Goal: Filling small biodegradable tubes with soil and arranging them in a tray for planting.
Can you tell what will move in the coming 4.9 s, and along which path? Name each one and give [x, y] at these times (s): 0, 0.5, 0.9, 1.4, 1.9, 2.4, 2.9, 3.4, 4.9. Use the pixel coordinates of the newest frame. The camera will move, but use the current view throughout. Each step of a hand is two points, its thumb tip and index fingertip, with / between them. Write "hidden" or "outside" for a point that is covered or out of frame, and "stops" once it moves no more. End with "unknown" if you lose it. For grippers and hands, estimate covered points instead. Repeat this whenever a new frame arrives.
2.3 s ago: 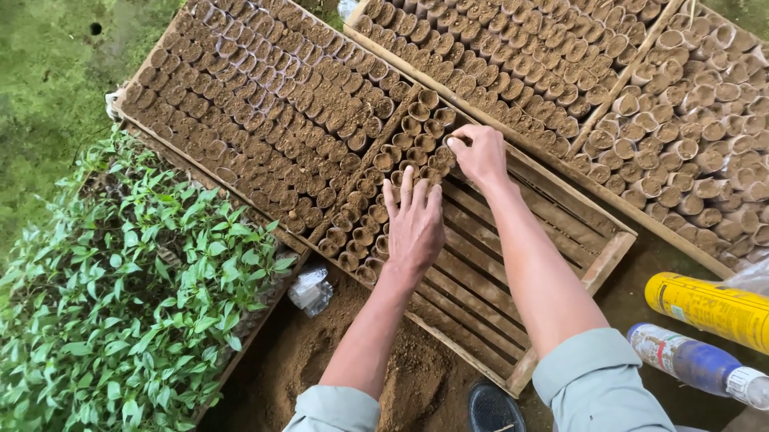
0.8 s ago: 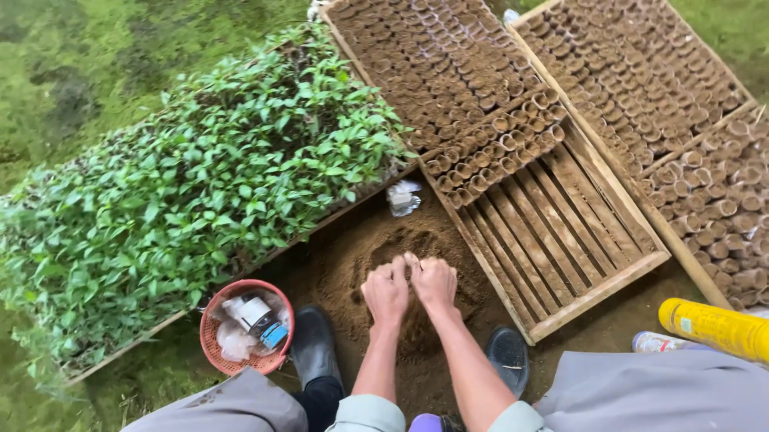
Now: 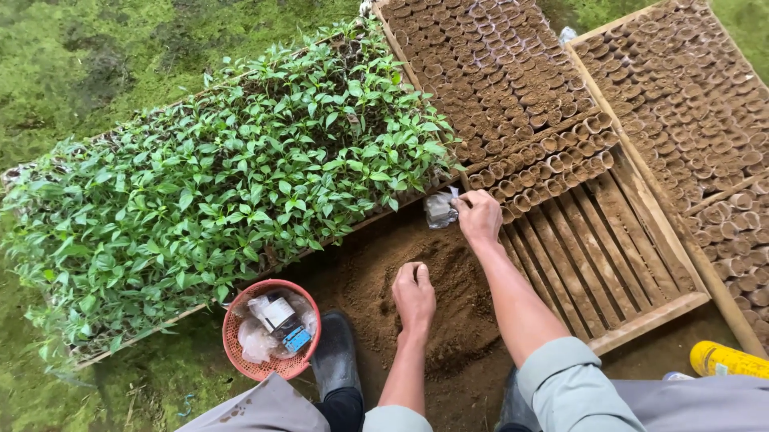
small soil-filled tube: [455, 203] [455, 234] [444, 260] [447, 292] [449, 279] [437, 276] [427, 281] [407, 276] [420, 278]
left hand: [422, 268]/[425, 268] [432, 253]/[434, 253] [434, 263]/[422, 250] [442, 292]/[438, 269] [442, 290]/[443, 282] [440, 286]/[438, 279] [423, 286]/[426, 287] [401, 279]/[401, 277] [419, 282]/[421, 282]
right hand: [456, 200]/[459, 201] [463, 236]/[463, 236] [450, 269]/[453, 267] [456, 292]/[456, 279] [452, 278]/[453, 274] [440, 283]/[436, 280] [432, 283]/[432, 279] [406, 312]/[410, 292] [430, 279]/[428, 266]

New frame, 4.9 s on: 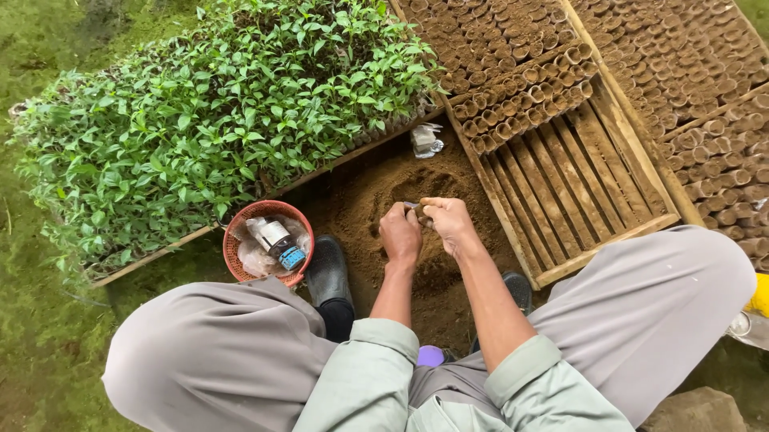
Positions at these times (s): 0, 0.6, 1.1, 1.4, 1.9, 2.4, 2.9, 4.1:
left hand: [413, 213]/[415, 214] [419, 215]/[419, 212] [397, 216]/[408, 220] [409, 208]/[417, 206] [410, 206]/[413, 207] [407, 207]/[409, 210] [391, 209]/[398, 209] [396, 208]/[398, 202]
right hand: [422, 208]/[421, 198] [427, 210]/[431, 214] [428, 207]/[430, 202] [426, 211]/[430, 206] [427, 210]/[431, 202] [425, 211]/[430, 199] [430, 238]/[435, 231] [419, 206]/[414, 196]

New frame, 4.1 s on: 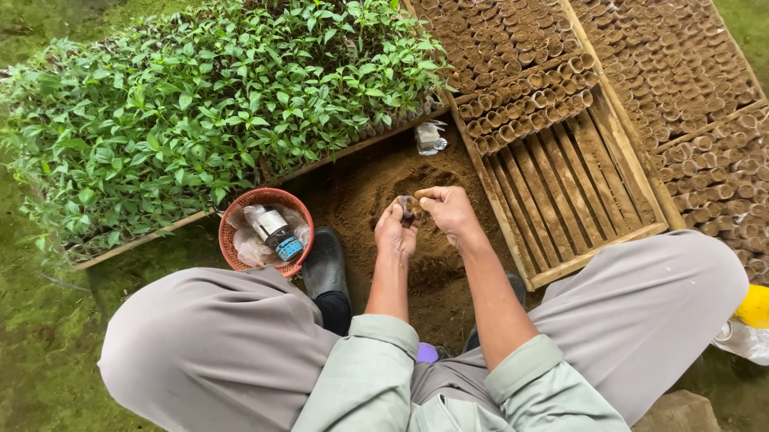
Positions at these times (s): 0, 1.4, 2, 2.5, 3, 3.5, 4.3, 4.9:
right hand: [421, 202]/[416, 191] [416, 219]/[419, 214] [417, 211]/[424, 207] [421, 213]/[426, 205] [432, 204]/[432, 199] [421, 248]/[421, 242] [416, 196]/[411, 188] [407, 198]/[405, 188]

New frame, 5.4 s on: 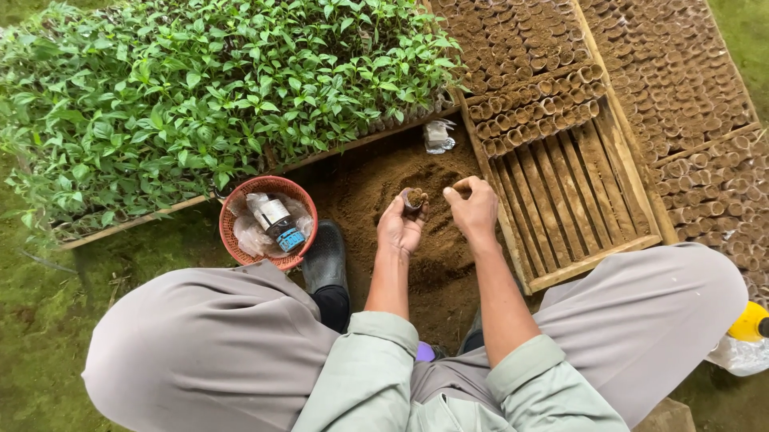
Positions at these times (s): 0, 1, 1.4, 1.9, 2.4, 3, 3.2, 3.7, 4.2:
right hand: [447, 194]/[455, 190] [411, 249]/[422, 230] [428, 223]/[429, 215] [419, 194]/[415, 183] [413, 193]/[419, 185] [411, 193]/[420, 187] [412, 191]/[421, 185] [415, 247]/[424, 230] [427, 212]/[428, 202]

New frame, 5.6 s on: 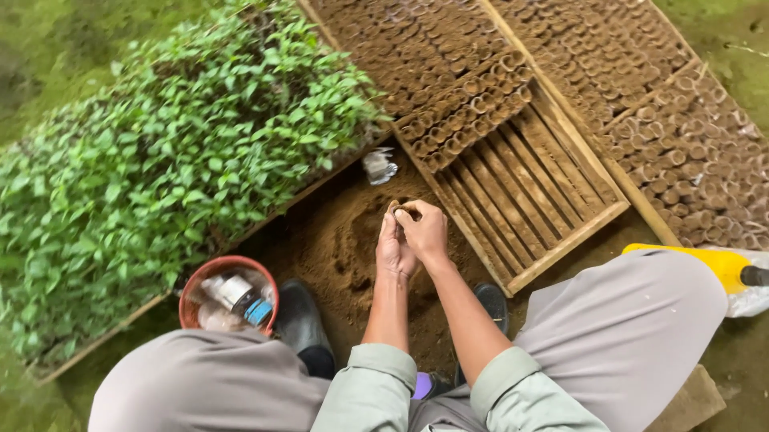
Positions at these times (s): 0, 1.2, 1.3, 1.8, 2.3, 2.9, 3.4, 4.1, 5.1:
small soil-filled tube: [402, 215] [524, 91] [523, 91] [517, 95] [524, 80] stops
empty translucent tube sleeve: hidden hidden hidden hidden hidden hidden [384, 170] [372, 179] [388, 221]
left hand: [396, 209]/[399, 201] [503, 126]/[510, 104] [502, 128]/[510, 105] [504, 136]/[509, 107] [487, 150]/[483, 129] [384, 217]/[384, 216] [377, 210]/[381, 218] [372, 208]/[377, 207] [377, 216]/[376, 210]
right hand: [398, 213]/[400, 207] [520, 97]/[521, 94] [519, 97]/[519, 93] [515, 96]/[515, 95] [530, 104]/[533, 103] [394, 222]/[393, 219] [382, 177]/[390, 168] [381, 184]/[380, 182] [389, 224]/[388, 211]

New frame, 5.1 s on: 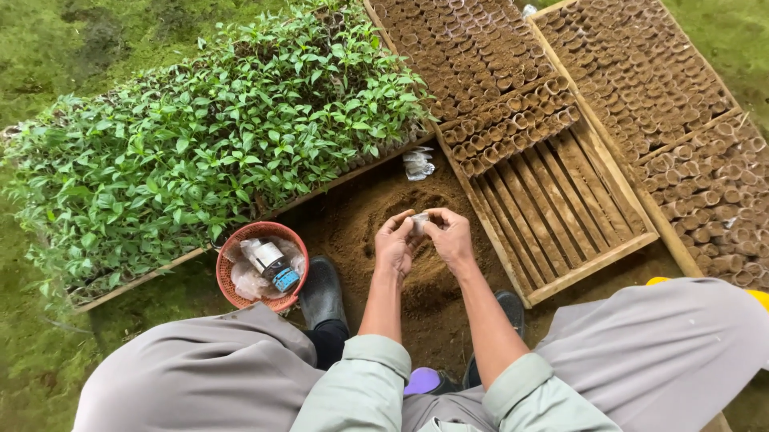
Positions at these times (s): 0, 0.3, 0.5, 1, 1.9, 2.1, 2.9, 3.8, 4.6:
empty translucent tube sleeve: [419, 223] [418, 228] [420, 226] [417, 232] [418, 231] [425, 231] [422, 229] [395, 226] [394, 226]
left hand: [409, 217]/[408, 212] [412, 224]/[406, 213] [418, 224]/[414, 215] [410, 218]/[404, 212] [403, 217]/[403, 214] [418, 221]/[417, 219] [406, 219]/[401, 220] [388, 231]/[389, 231] [391, 230]/[391, 231]
right hand: [421, 225]/[422, 213] [419, 227]/[416, 220] [418, 229]/[415, 221] [420, 234]/[419, 220] [428, 228]/[425, 221] [426, 229]/[423, 220] [423, 227]/[428, 222] [419, 232]/[441, 215] [411, 234]/[409, 226]

